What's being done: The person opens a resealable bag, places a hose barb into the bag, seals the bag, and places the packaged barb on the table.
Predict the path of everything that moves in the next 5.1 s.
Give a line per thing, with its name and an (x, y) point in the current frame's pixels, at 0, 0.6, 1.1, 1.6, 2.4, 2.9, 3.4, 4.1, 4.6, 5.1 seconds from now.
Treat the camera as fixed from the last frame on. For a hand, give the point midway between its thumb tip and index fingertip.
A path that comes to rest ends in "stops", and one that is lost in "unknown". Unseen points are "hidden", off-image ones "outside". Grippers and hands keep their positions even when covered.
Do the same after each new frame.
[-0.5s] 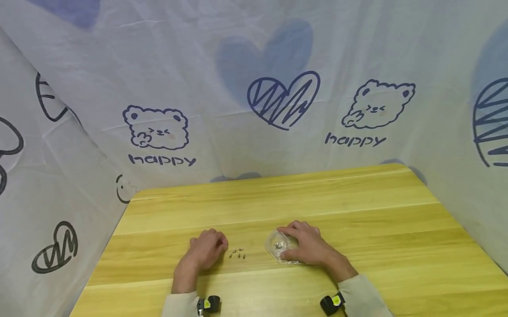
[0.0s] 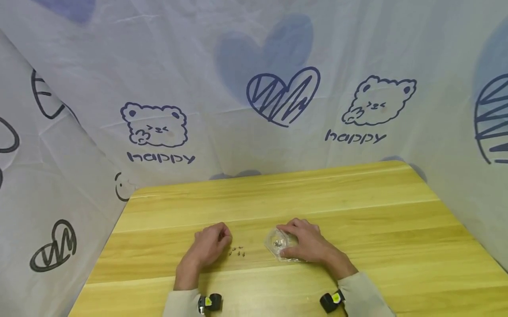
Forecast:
small metal hose barb: (240, 247) hidden hidden hidden hidden hidden hidden hidden (250, 239) (268, 240)
left hand: (229, 233) (242, 229) (261, 231) (273, 235) (253, 232) (244, 236) (240, 240) (240, 239) (248, 235) (265, 236)

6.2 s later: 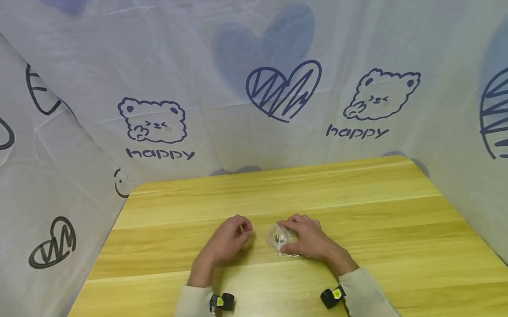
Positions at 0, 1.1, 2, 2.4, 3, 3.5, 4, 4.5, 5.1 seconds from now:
small metal hose barb: hidden (235, 244) hidden hidden (274, 236) hidden hidden hidden hidden
left hand: (251, 228) (234, 241) (238, 228) (252, 226) (270, 230) (273, 230) (269, 226) (247, 232) (236, 245)

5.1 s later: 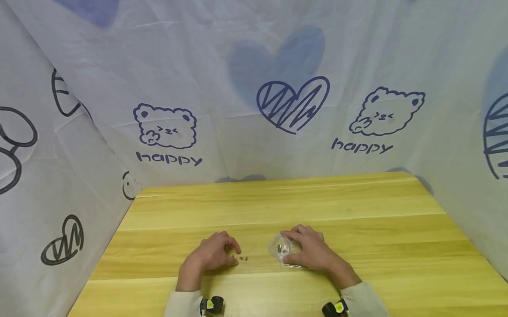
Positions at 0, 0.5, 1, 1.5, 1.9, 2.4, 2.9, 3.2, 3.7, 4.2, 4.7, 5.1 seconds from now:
small metal hose barb: hidden (235, 258) (235, 257) (246, 247) (256, 240) (274, 241) hidden hidden hidden hidden hidden hidden
left hand: (238, 253) (235, 252) (234, 250) (235, 245) (253, 236) (271, 237) (275, 237) (265, 231) (247, 239) (242, 253) (242, 254) (242, 250)

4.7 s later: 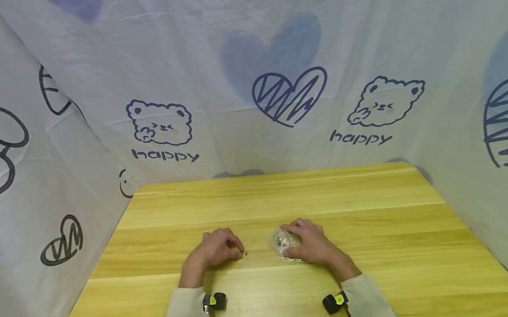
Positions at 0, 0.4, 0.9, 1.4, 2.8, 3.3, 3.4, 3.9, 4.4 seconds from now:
left hand: (242, 249) (242, 245) (246, 237) (252, 231) (255, 242) (247, 248) stops

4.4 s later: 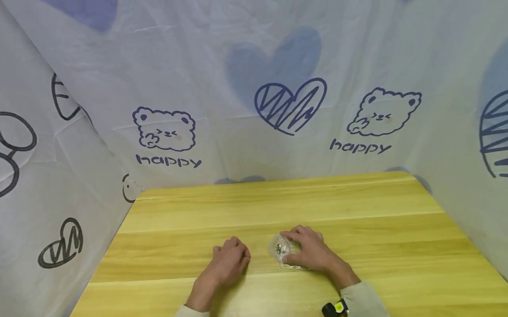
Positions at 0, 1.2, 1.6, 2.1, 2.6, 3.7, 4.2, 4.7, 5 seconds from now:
left hand: (248, 254) (277, 237) (275, 238) (272, 234) (264, 240) (269, 243) (264, 235) (263, 236) (263, 232)

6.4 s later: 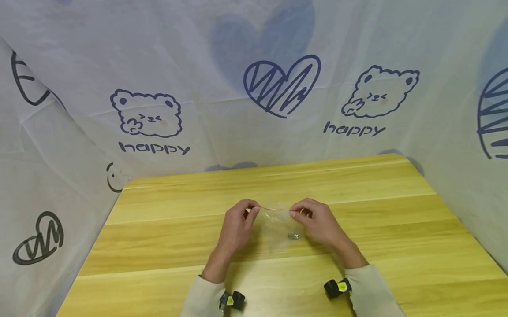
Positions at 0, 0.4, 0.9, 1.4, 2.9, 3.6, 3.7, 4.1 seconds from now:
clear resealable bag: (279, 227) (278, 225) (273, 224) (283, 219) (286, 210) (282, 217) (281, 221) (276, 214)
left hand: (257, 205) (258, 203) (257, 202) (257, 204) (274, 229) (259, 204) (257, 203) (253, 200)
right hand: (287, 210) (287, 209) (283, 218) (295, 201) (303, 193) (295, 198) (294, 200) (292, 200)

